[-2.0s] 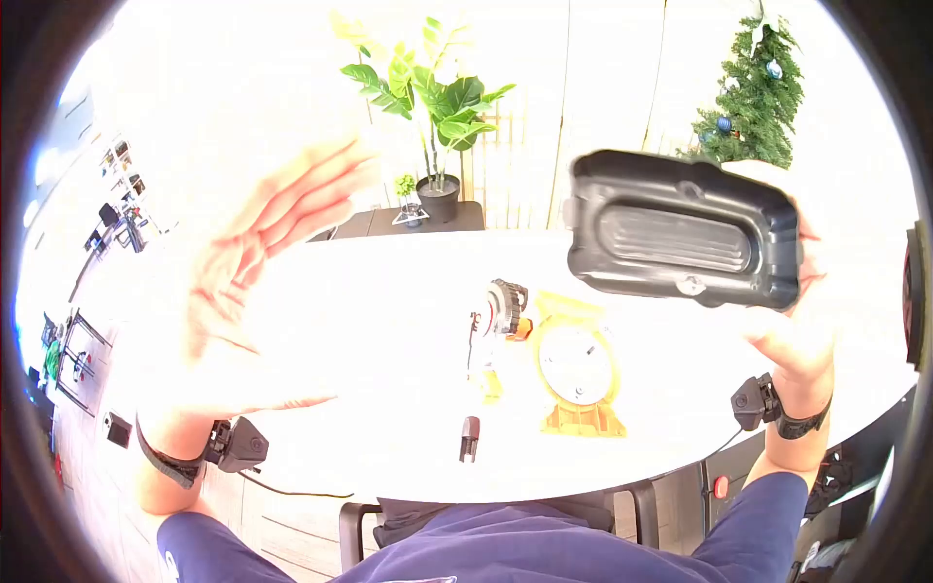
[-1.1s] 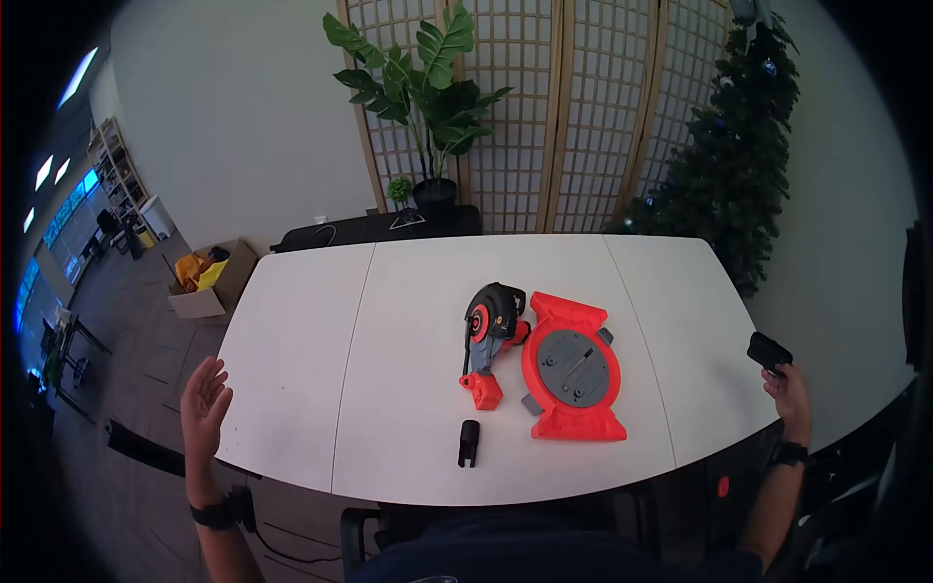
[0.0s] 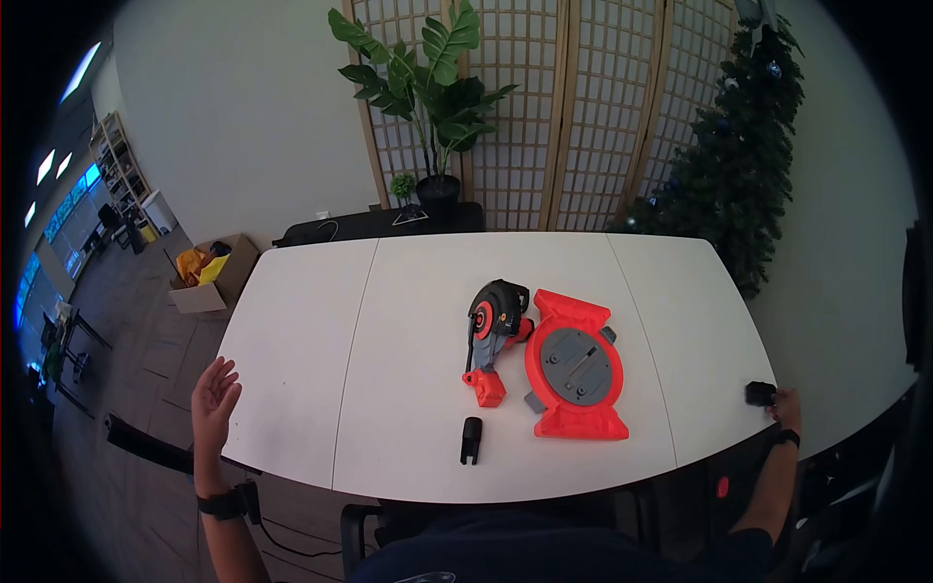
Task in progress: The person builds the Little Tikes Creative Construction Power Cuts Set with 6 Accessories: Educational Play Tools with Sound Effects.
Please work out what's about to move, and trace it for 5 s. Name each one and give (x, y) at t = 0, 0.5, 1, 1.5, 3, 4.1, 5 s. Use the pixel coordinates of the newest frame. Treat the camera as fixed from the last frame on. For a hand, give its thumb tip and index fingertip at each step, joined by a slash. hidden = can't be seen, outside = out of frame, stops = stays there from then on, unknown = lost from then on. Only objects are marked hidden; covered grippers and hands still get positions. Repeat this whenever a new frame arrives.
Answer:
black plastic cover: (760, 394) (761, 394) (763, 420) stops
black and orange toy saw head: (496, 328) (496, 328) (496, 328) (496, 328) (500, 326) (429, 301) (413, 305)
left hand: (235, 381)/(222, 355) (239, 380)/(225, 353) (258, 361)/(244, 328) (358, 342)/(346, 303) (511, 342)/(499, 273) (439, 291)/(425, 256) (422, 290)/(399, 252)
right hand: (774, 392)/(777, 387) (776, 388)/(779, 385) (732, 335)/(743, 325) (621, 368)/(629, 339) (550, 422)/(555, 377) (548, 451)/(559, 388) (563, 447)/(559, 394)

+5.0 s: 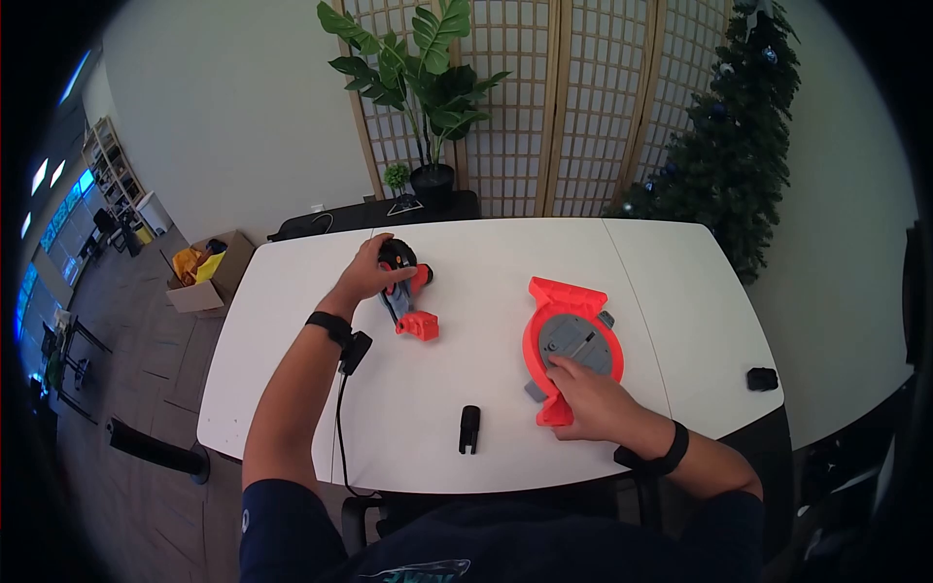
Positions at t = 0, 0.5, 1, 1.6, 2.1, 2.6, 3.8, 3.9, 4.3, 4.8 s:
black and orange toy saw head: (402, 281) (399, 292) (399, 292) (399, 292) (399, 292) (399, 292) (393, 298) (394, 297) (393, 295) (403, 290)
orange saw base with gray turntable: (573, 350) (575, 334) (565, 320) (518, 327) (506, 314) (527, 317) (528, 346) stops
left hand: (413, 269)/(390, 233) (417, 273)/(392, 234) (446, 290)/(434, 251) (464, 300)/(461, 295) (453, 288)/(454, 297) (449, 303)/(437, 315) (402, 273)/(379, 249) (402, 272)/(376, 250) (399, 266)/(367, 250) (389, 257)/(366, 248)
right hand: (558, 424)/(552, 370) (565, 400)/(571, 346) (610, 337)/(592, 291) (616, 286)/(574, 287) (577, 301)/(577, 293) (592, 297)/(592, 284) (581, 320)/(580, 315) (577, 324)/(579, 318) (569, 339)/(579, 322) (563, 343)/(585, 304)

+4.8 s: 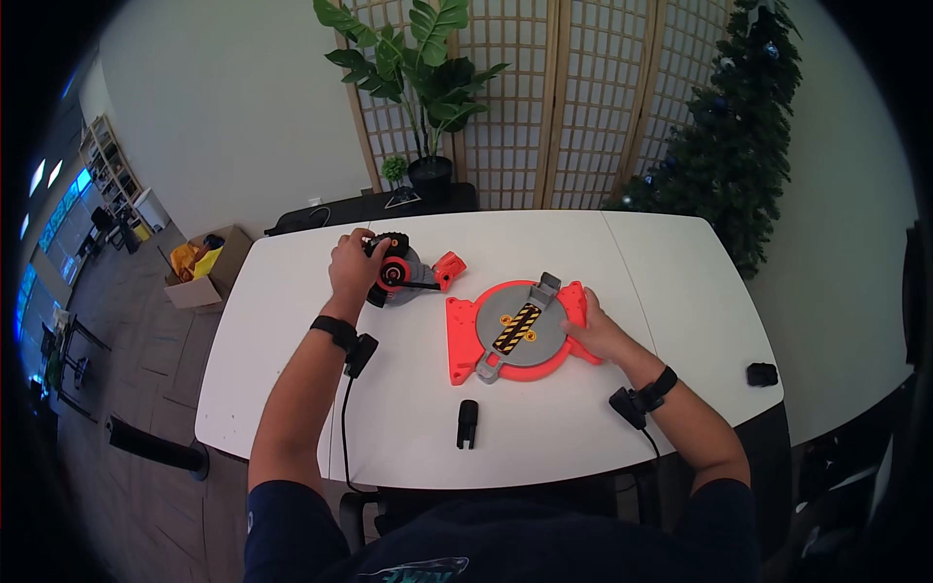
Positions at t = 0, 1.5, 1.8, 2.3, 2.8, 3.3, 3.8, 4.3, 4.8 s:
orange saw base with gray turntable: (519, 328) (500, 325) stops
left hand: (389, 239)/(366, 231) (445, 361)/(445, 287) (446, 359)/(445, 285) (443, 358)/(463, 292) stops
right hand: (558, 322)/(580, 285) (559, 358)/(556, 287) (557, 353)/(555, 283) (531, 305)/(541, 275) (521, 295)/(541, 284) (523, 295)/(538, 286) (516, 289)/(525, 273) (509, 286)/(511, 265) (504, 284)/(500, 258)

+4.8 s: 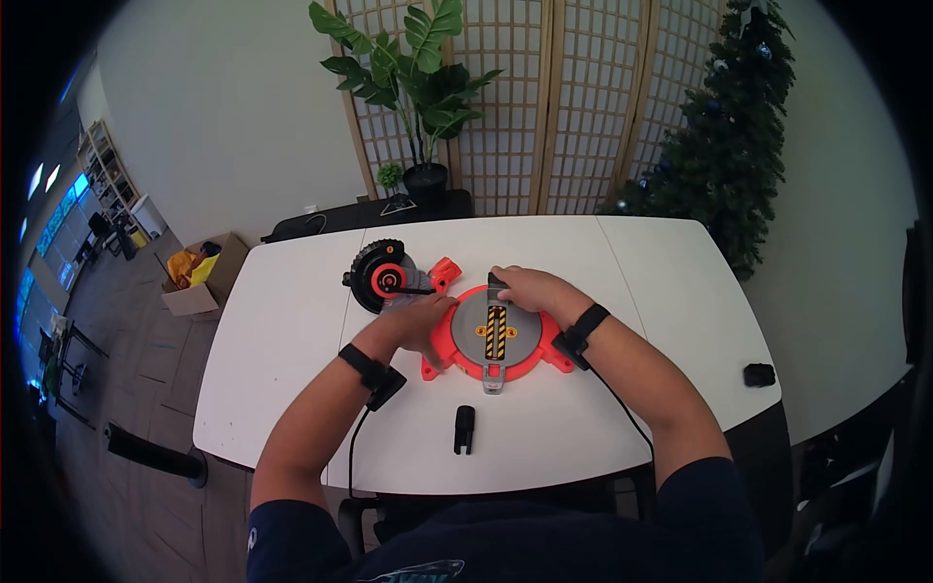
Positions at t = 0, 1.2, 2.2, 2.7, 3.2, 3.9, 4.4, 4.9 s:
left hand: (435, 368)/(454, 300) (436, 368)/(453, 300) (442, 369)/(454, 296) (444, 370)/(457, 297) (459, 353)/(458, 299) (458, 355)/(454, 297) (445, 368)/(444, 292) (442, 368)/(445, 302)
right hand: (498, 293)/(494, 267) (496, 293)/(487, 268) (539, 355)/(527, 295) (540, 354)/(529, 293) (539, 352)/(527, 291) (541, 355)/(529, 292) (561, 361)/(545, 290) (559, 364)/(545, 293)

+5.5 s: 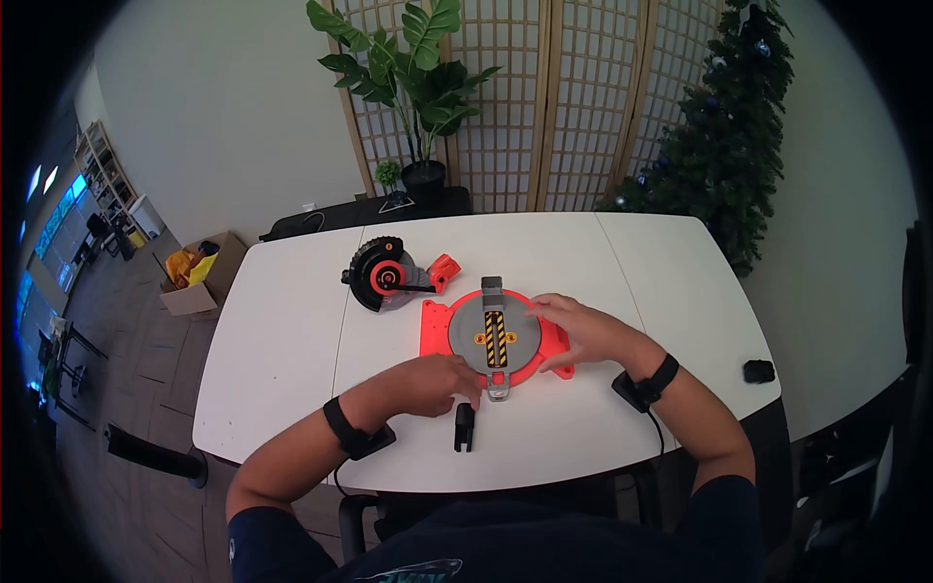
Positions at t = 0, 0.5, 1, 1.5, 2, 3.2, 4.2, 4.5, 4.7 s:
black plastic handle: (464, 426) (470, 425) (491, 306) (503, 294) (482, 297) (457, 307) (405, 299) (401, 311) (403, 314)
thin black fence piece: hidden hidden hidden hidden hidden (510, 294) (535, 296) (536, 298) (539, 307)
left hand: (448, 399)/(472, 402) (450, 420)/(475, 406) (484, 330)/(480, 308) (499, 326)/(484, 289) (489, 301)/(489, 284) (475, 311)/(467, 307) (419, 295)/(418, 295) (412, 309)/(405, 300) (417, 310)/(405, 298)
right hand: (545, 370)/(531, 310) (538, 362)/(533, 331) (498, 337)/(497, 311) (499, 307)/(499, 298) (498, 316)/(509, 283) (526, 293)/(521, 284) (541, 303)/(540, 297) (543, 304)/(542, 297) (551, 306)/(550, 302)

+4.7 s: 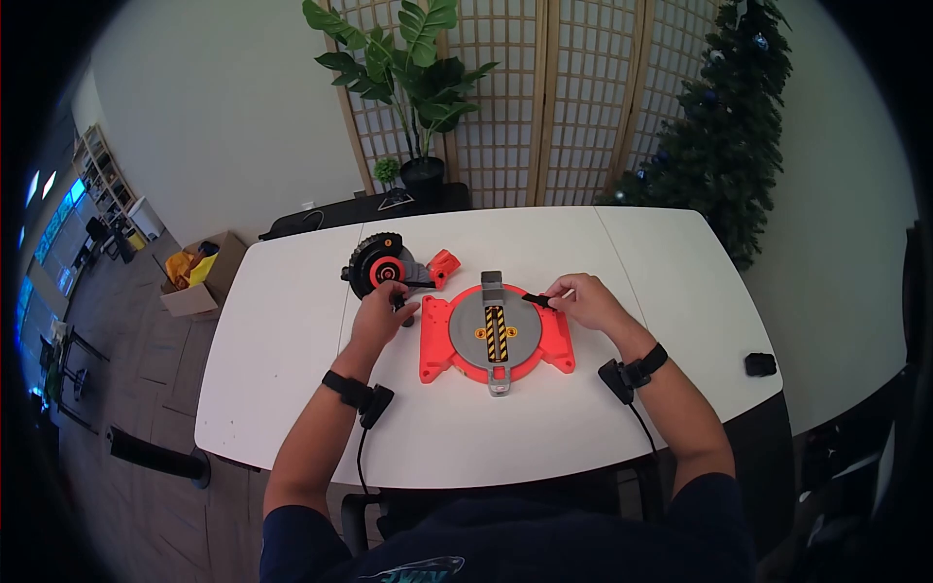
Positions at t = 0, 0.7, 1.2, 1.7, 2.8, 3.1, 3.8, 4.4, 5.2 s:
black plastic handle: (402, 309) (398, 301) (398, 301) (404, 310) (500, 307) (500, 314) (517, 307) (580, 284) (572, 295)
thin black fence piece: hidden hidden hidden hidden hidden (482, 318) (480, 307) (435, 300) (454, 317)
left hand: (416, 305)/(404, 293) (454, 361)/(453, 302) (454, 362)/(454, 300) (418, 306)/(413, 285) (482, 302)/(485, 295) (479, 308)/(479, 305) (469, 318)/(465, 312) (430, 301)/(429, 294) (443, 312)/(449, 305)
right hand: (551, 299)/(550, 295) (548, 305)/(547, 301) (549, 310)/(547, 304) (549, 311)/(547, 305) (493, 321)/(494, 292) (494, 329)/(498, 305) (513, 314)/(517, 289) (572, 287)/(579, 273) (545, 300)/(556, 268)

